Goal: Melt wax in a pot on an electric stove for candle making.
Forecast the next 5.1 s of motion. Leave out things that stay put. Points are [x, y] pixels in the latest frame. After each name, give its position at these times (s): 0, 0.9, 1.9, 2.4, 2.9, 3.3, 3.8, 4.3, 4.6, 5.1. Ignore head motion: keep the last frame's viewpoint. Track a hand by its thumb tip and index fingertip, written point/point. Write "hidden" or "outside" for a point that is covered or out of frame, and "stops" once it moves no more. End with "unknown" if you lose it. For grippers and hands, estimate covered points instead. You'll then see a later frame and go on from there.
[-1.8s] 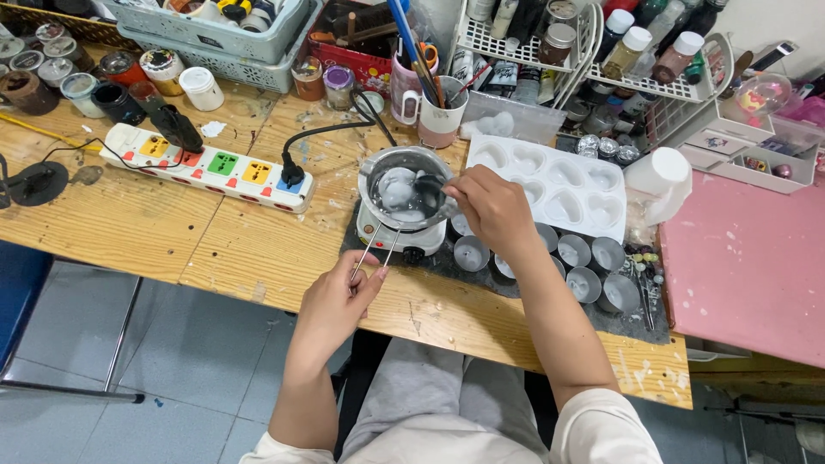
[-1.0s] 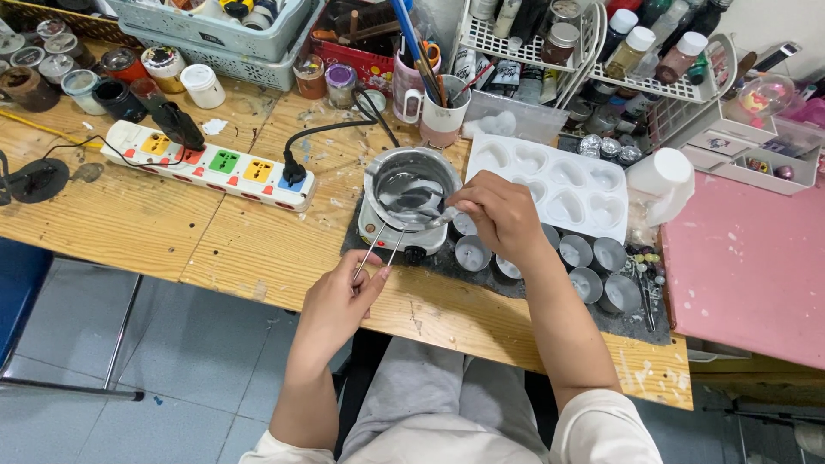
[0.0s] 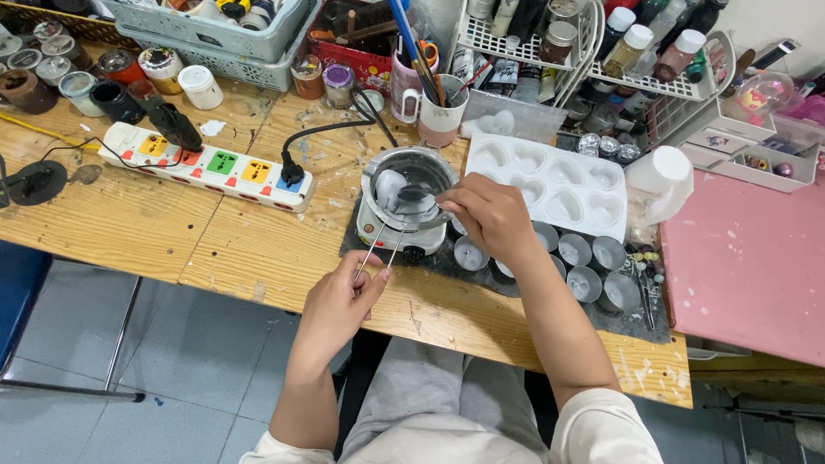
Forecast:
metal spoon: [427, 196] [417, 199] [418, 202] [433, 196] [432, 203] [434, 203] [438, 197] [441, 190] [446, 189] [441, 182]
left hand: [389, 275]/[378, 269] [390, 275]/[379, 270] [389, 278]/[379, 270] [390, 278]/[378, 272] [389, 278]/[379, 271] [389, 277]/[379, 270] [385, 278]/[379, 269] [386, 278]/[384, 267] [392, 282]/[391, 268] [397, 293]/[395, 284]
right hand: [440, 202]/[441, 200] [431, 212]/[433, 207] [437, 210]/[439, 206] [436, 203]/[445, 201] [442, 202]/[445, 200] [442, 205]/[446, 203] [452, 200]/[454, 196] stops

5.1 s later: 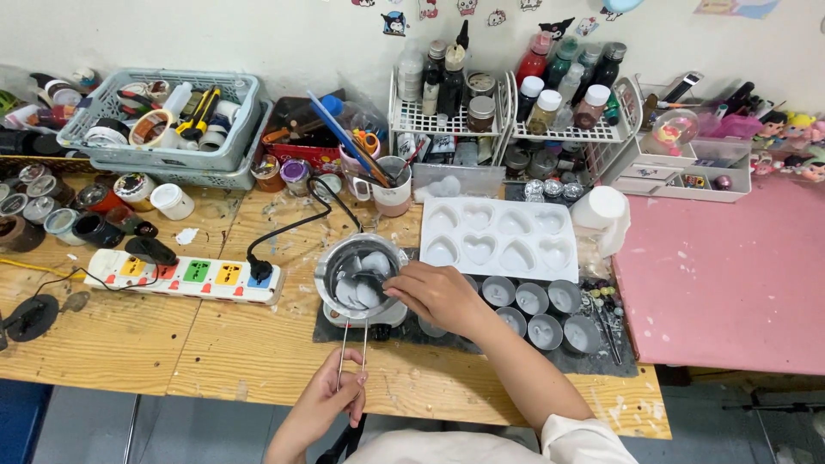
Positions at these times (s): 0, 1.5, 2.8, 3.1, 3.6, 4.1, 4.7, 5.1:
metal spoon: [378, 281] [385, 269] [377, 281] [379, 275] [362, 303] [377, 274] [368, 268] [374, 264]
left hand: [364, 378]/[363, 368] [353, 364]/[365, 349] [344, 352]/[368, 358] [347, 355]/[369, 360] [343, 349]/[363, 359] [340, 345]/[351, 358] stops
right hand: [391, 297]/[390, 289] [412, 277]/[405, 274] [391, 279]/[388, 278] [402, 273]/[395, 275] [378, 314]/[375, 306] [391, 278]/[389, 277] [381, 267]/[379, 266] [401, 245]/[393, 256]

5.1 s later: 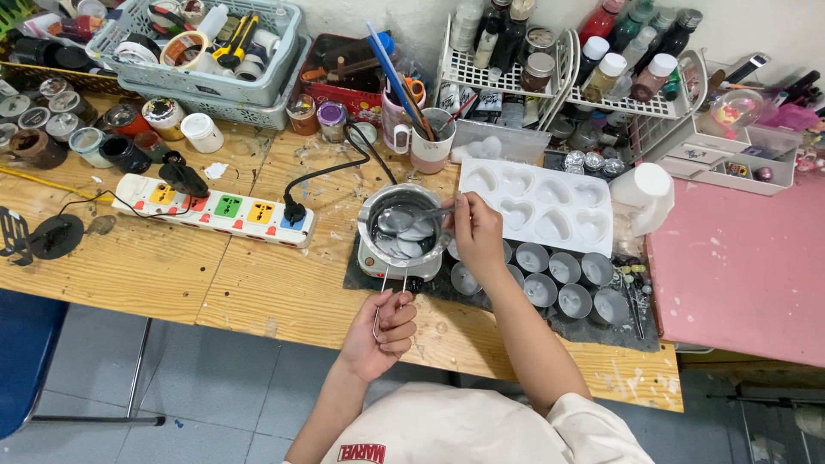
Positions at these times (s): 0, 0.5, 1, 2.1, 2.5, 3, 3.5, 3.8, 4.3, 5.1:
metal spoon: [427, 215] [428, 231] [422, 236] [426, 245] [431, 245] [437, 241] [443, 232] [430, 240] [423, 245] [438, 234]
left hand: [388, 292]/[395, 306] [388, 292]/[396, 306] [388, 292]/[397, 305] [386, 292]/[395, 305] [387, 292]/[395, 306] [387, 293]/[396, 307] [388, 292]/[396, 306] [387, 291]/[396, 305] [371, 287]/[384, 301] [375, 287]/[388, 303]
right hand: [458, 198]/[447, 209] [446, 219]/[439, 224] [448, 220]/[438, 234] [464, 248]/[450, 252] [471, 243]/[456, 246] [486, 224]/[465, 235] [495, 227]/[475, 233] [457, 242]/[449, 244] [451, 237]/[441, 245] [448, 252]/[446, 243]

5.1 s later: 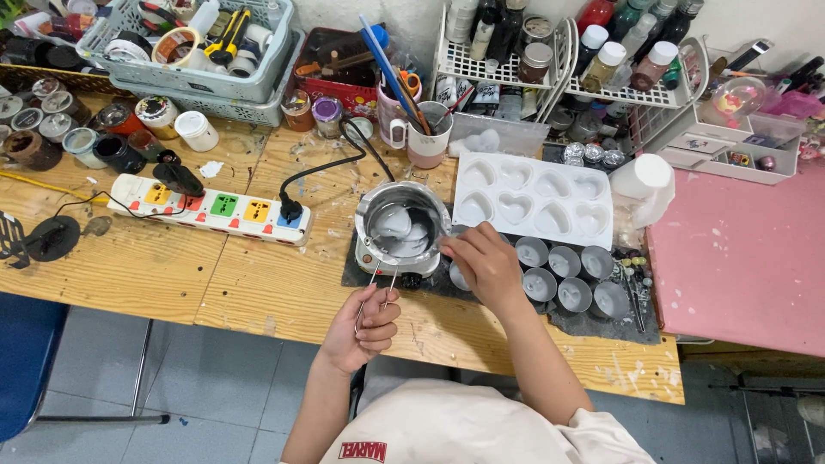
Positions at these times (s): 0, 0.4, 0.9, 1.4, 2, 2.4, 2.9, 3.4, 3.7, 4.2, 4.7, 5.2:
metal tweezers: [634, 304] [634, 304] [634, 304] [645, 297] [666, 278] [619, 251] [401, 258] [401, 247] [461, 240] [683, 269] [671, 288] [670, 310]
right hand: [444, 249]/[443, 240] [461, 288]/[469, 250] [638, 306]/[649, 306] [634, 311]/[647, 309] [650, 277]/[660, 279] [608, 249]/[611, 241] [413, 262]/[404, 244] [407, 253]/[403, 238] [456, 243]/[460, 235] [663, 267]/[678, 267] [657, 288]/[667, 288] [654, 309]/[662, 300]

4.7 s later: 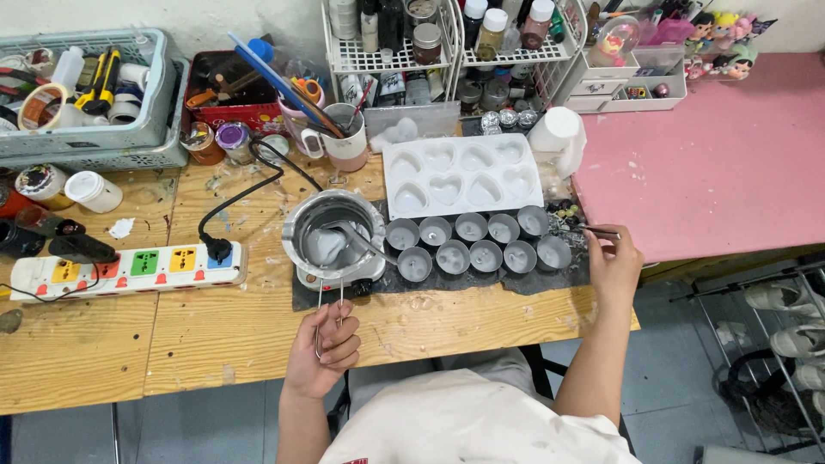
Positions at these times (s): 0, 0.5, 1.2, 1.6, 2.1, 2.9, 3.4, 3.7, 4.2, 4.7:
metal spoon: [367, 246] [367, 246] [367, 246] [367, 246] [355, 242] [362, 248] [363, 227] [357, 254] [361, 253] [367, 248]
metal tweezers: [594, 231] [600, 250] [562, 264] stops
left hand: [324, 306]/[339, 317] [327, 306]/[342, 317] [327, 310]/[341, 320] [333, 311]/[343, 322] [338, 311]/[347, 324] [343, 316]/[349, 327] stops
right hand: [589, 232]/[598, 229] [592, 250]/[597, 241] [564, 272]/[565, 238] [390, 276]/[373, 241] [375, 241]/[368, 235] [394, 223]/[388, 231] [393, 228]/[388, 226] [380, 256]/[378, 256] [381, 249]/[378, 249] [399, 228]/[393, 237]

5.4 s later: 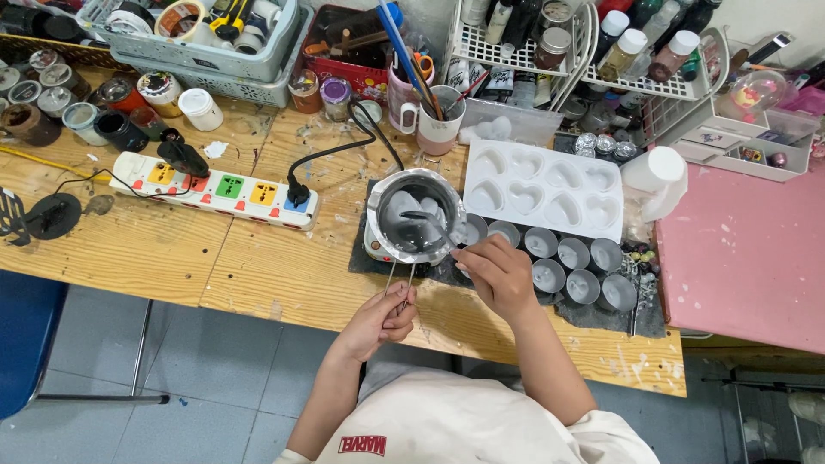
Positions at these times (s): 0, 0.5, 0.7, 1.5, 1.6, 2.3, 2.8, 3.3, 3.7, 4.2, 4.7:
metal spoon: [441, 232] [435, 241] [439, 241] [428, 243] [429, 244] [436, 240] [434, 243] [432, 235] [428, 242] [423, 251] [419, 252]
right hand: [457, 258]/[458, 250] [464, 249]/[456, 249] [473, 245]/[463, 246] [448, 249]/[445, 246] [446, 250]/[442, 248] [470, 248]/[461, 247] [452, 254]/[449, 253] [465, 244]/[454, 242] [456, 252]/[449, 252] [442, 262]/[439, 261] [436, 267]/[434, 264]

